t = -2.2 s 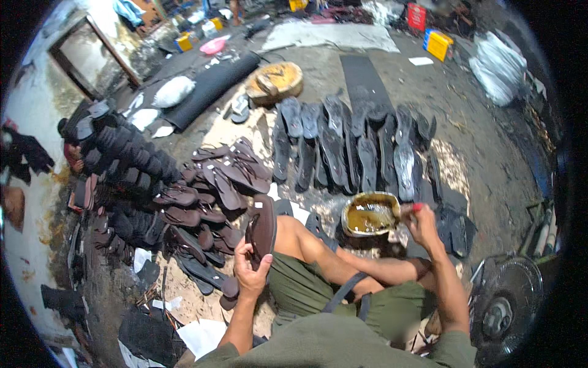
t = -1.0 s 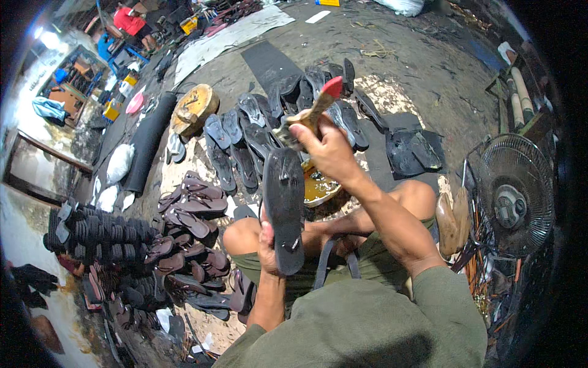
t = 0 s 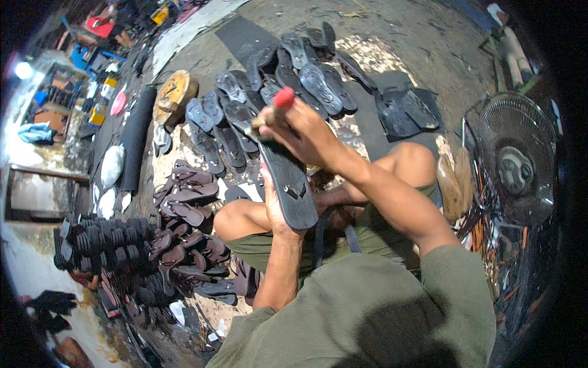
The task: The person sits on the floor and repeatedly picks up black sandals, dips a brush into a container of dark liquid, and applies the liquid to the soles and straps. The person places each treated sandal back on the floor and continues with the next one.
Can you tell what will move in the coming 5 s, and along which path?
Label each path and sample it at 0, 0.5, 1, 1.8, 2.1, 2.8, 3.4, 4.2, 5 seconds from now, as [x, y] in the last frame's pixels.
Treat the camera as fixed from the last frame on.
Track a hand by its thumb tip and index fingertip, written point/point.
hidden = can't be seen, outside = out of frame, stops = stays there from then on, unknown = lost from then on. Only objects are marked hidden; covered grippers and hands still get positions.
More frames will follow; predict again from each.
glue brush with red-tipped handle: [273, 110] [440, 136] [341, 120] [309, 122] [367, 96] [276, 111] [273, 141] [334, 159] [313, 134]
black-soled flip-flop sandal: [287, 179] [339, 80] [337, 67] stops
black-soled flip-flop sandal: [243, 274] hidden hidden [219, 255] [213, 235] [275, 196] [259, 185] [235, 150] [237, 120]
left hand: [255, 170]/[271, 153] [320, 82]/[335, 81] [218, 237]/[205, 231] [233, 263]/[222, 257] [230, 241]/[214, 232] [249, 206]/[263, 181] [227, 195]/[251, 174] [219, 150]/[235, 143] [182, 216]/[177, 214]
right hand: [268, 146]/[263, 133] [412, 144]/[413, 131] [328, 136]/[326, 129] [304, 134]/[303, 129] [366, 105]/[367, 101] [265, 139]/[262, 130] [265, 173]/[257, 159] [319, 181]/[314, 167] [316, 142]/[315, 136]

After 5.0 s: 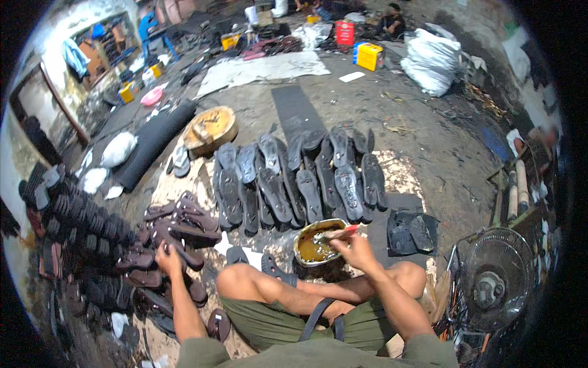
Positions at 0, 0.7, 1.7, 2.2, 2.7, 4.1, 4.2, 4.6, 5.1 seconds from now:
glue brush with red-tipped handle: [338, 234] [390, 212] [325, 261] [311, 256] [413, 265] [388, 224] [401, 208] [324, 263] [348, 218]
black-soled flip-flop sandal: [176, 247] [262, 269] [302, 255] [307, 248] [292, 151] stops
black-soled flip-flop sandal: hidden hidden hidden hidden hidden [201, 277] [214, 267] [290, 267] [282, 273]
left hand: [174, 243]/[169, 239] [231, 270]/[240, 250] [251, 254]/[279, 241] [278, 242]/[301, 239] [275, 157]/[284, 159] [210, 284]/[199, 266] [209, 275]/[210, 257] [272, 270]/[292, 259] [263, 277]/[286, 263]
right hand: [339, 241]/[339, 236] [371, 215]/[368, 216] [310, 273]/[310, 263] [309, 262]/[310, 252] [394, 270]/[398, 259] [383, 233]/[383, 225] [382, 218]/[382, 215] [308, 271]/[308, 262] [334, 232]/[333, 220]

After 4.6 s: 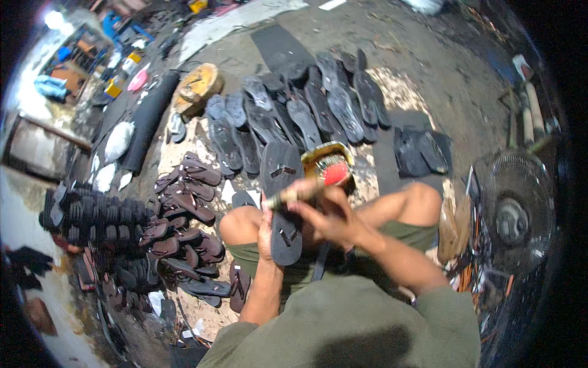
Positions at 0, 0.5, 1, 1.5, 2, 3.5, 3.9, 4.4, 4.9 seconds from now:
glue brush with red-tipped handle: [305, 189] [316, 134] [306, 219] [309, 140] [418, 188] [329, 143] [374, 120] [295, 189] [315, 128]
black-soled flip-flop sandal: [283, 202] [279, 210] [267, 169] [287, 183] [317, 117] [296, 122] stops
black-soled flip-flop sandal: hidden hidden hidden hidden hidden [217, 237] [220, 209] [272, 209] [271, 213]
left hand: [259, 208]/[276, 192] [251, 218]/[273, 198] [247, 179]/[272, 163] [259, 186]/[287, 174] [295, 112]/[313, 109] [234, 259]/[216, 247] [212, 227]/[226, 212] [247, 213]/[259, 192] [241, 228]/[246, 203]
right hand: [289, 201]/[287, 191] [303, 152]/[301, 140] [296, 227]/[291, 212] [299, 164]/[300, 152] [390, 196]/[389, 186] [326, 159]/[324, 150] [355, 120]/[352, 120] [280, 202]/[275, 193] [297, 146]/[294, 135]

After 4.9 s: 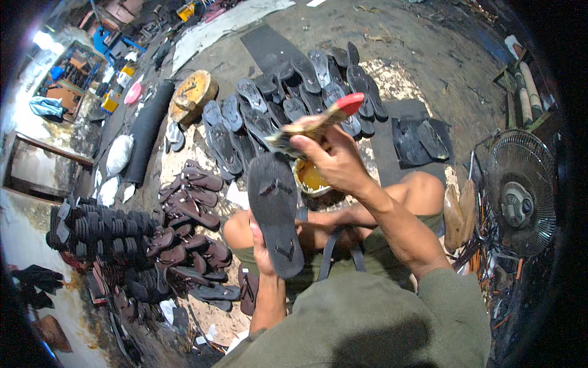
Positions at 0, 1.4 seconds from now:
glue brush with red-tipped handle: [314, 125] [400, 169]
black-soled flip-flop sandal: [275, 213] [286, 113]
left hand: [246, 230]/[250, 204] [254, 145]/[262, 139]
right hand: [297, 144]/[293, 133] [374, 179]/[375, 169]

